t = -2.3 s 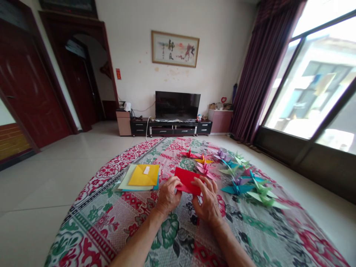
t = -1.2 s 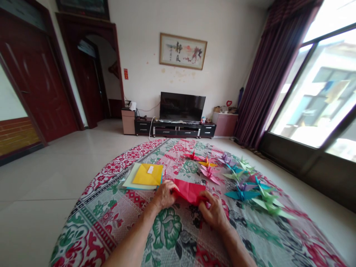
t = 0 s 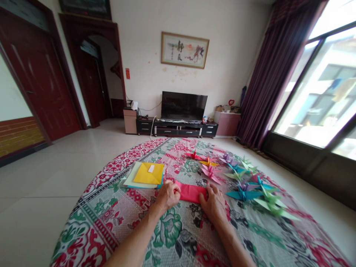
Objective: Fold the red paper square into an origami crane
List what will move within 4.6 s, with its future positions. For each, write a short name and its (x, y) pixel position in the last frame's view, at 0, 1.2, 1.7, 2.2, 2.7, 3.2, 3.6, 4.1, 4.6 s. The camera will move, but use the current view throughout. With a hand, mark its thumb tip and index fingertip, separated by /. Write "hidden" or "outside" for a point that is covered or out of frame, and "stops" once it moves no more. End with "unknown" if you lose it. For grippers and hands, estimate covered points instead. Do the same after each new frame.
left hand: (175, 192)/(180, 193) (178, 179)/(175, 186) (178, 180)/(172, 187) (178, 180)/(174, 187) (177, 180)/(174, 188) (177, 181)/(172, 190) (178, 185)/(176, 189) (178, 187)/(178, 178) (179, 187)/(182, 188)
right hand: (202, 193)/(205, 186) (204, 188)/(205, 180) (204, 187)/(199, 190) (204, 188)/(200, 188) (205, 186)/(201, 188) (205, 188)/(202, 188) (205, 191)/(203, 195) (204, 192)/(203, 195) (202, 192)/(198, 192)

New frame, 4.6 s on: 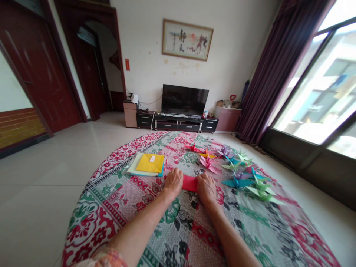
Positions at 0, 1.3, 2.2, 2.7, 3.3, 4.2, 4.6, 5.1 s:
red origami paper: (190, 183) (192, 183) (187, 183) (187, 182) (186, 171) (189, 169) (190, 169) (186, 168)
left hand: (179, 175)/(181, 176) (187, 187)/(182, 178) (168, 184)/(179, 178) (168, 185)/(179, 178) (169, 170)/(170, 164) (173, 166)/(175, 163) (179, 172)/(179, 171) (182, 171)/(180, 172)
right hand: (199, 180)/(196, 180) (206, 189)/(199, 183) (197, 187)/(200, 176) (198, 183)/(197, 178) (198, 171)/(197, 168) stops

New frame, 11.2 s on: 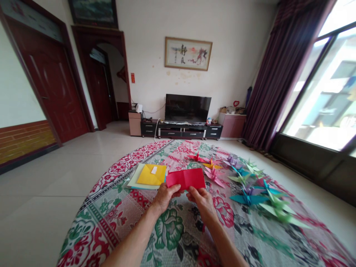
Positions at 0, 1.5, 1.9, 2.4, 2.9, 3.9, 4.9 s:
red origami paper: (185, 179) (190, 176) (190, 179) (190, 182) (191, 184) (195, 189) (189, 181)
left hand: (181, 185)/(182, 183) (181, 181)/(180, 185) (182, 182)/(181, 185) (184, 186)/(184, 186) (185, 188)/(188, 185) (189, 192)/(191, 192) (186, 186)/(189, 187)
right hand: (190, 187)/(190, 190) (195, 185)/(194, 188) (192, 186)/(191, 191) (191, 189)/(189, 190) (190, 193)/(189, 198) (191, 191)/(188, 187) unknown

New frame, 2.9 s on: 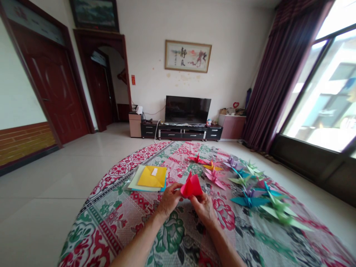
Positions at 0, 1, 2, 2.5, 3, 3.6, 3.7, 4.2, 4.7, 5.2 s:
left hand: (186, 190)/(188, 187) (189, 194)/(192, 194) (186, 187)/(189, 189) (188, 192)/(187, 187) (180, 192)/(186, 179) (179, 187)/(183, 183) (178, 187)/(182, 183) (179, 190)/(183, 179) (184, 188)/(185, 180) (185, 189)/(185, 178)
right hand: (191, 195)/(190, 200) (192, 193)/(188, 189) unknown

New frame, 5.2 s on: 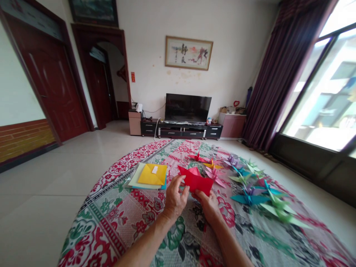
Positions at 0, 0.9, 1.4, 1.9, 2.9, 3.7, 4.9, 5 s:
red origami paper: (196, 182) (198, 183) (197, 184) (193, 183) (194, 183) (193, 190) (189, 182) (189, 182)
left hand: (186, 186)/(186, 176) (189, 189)/(191, 180) (187, 192)/(192, 182) (188, 191)/(190, 183) (188, 189)/(189, 183) (188, 194)/(193, 190) (186, 190)/(187, 190) (186, 190)/(187, 189)
right hand: (196, 189)/(195, 188) (194, 191)/(194, 195) (194, 190)/(195, 189) (193, 192)/(191, 187) (193, 190)/(191, 191) (194, 192)/(192, 189) stops

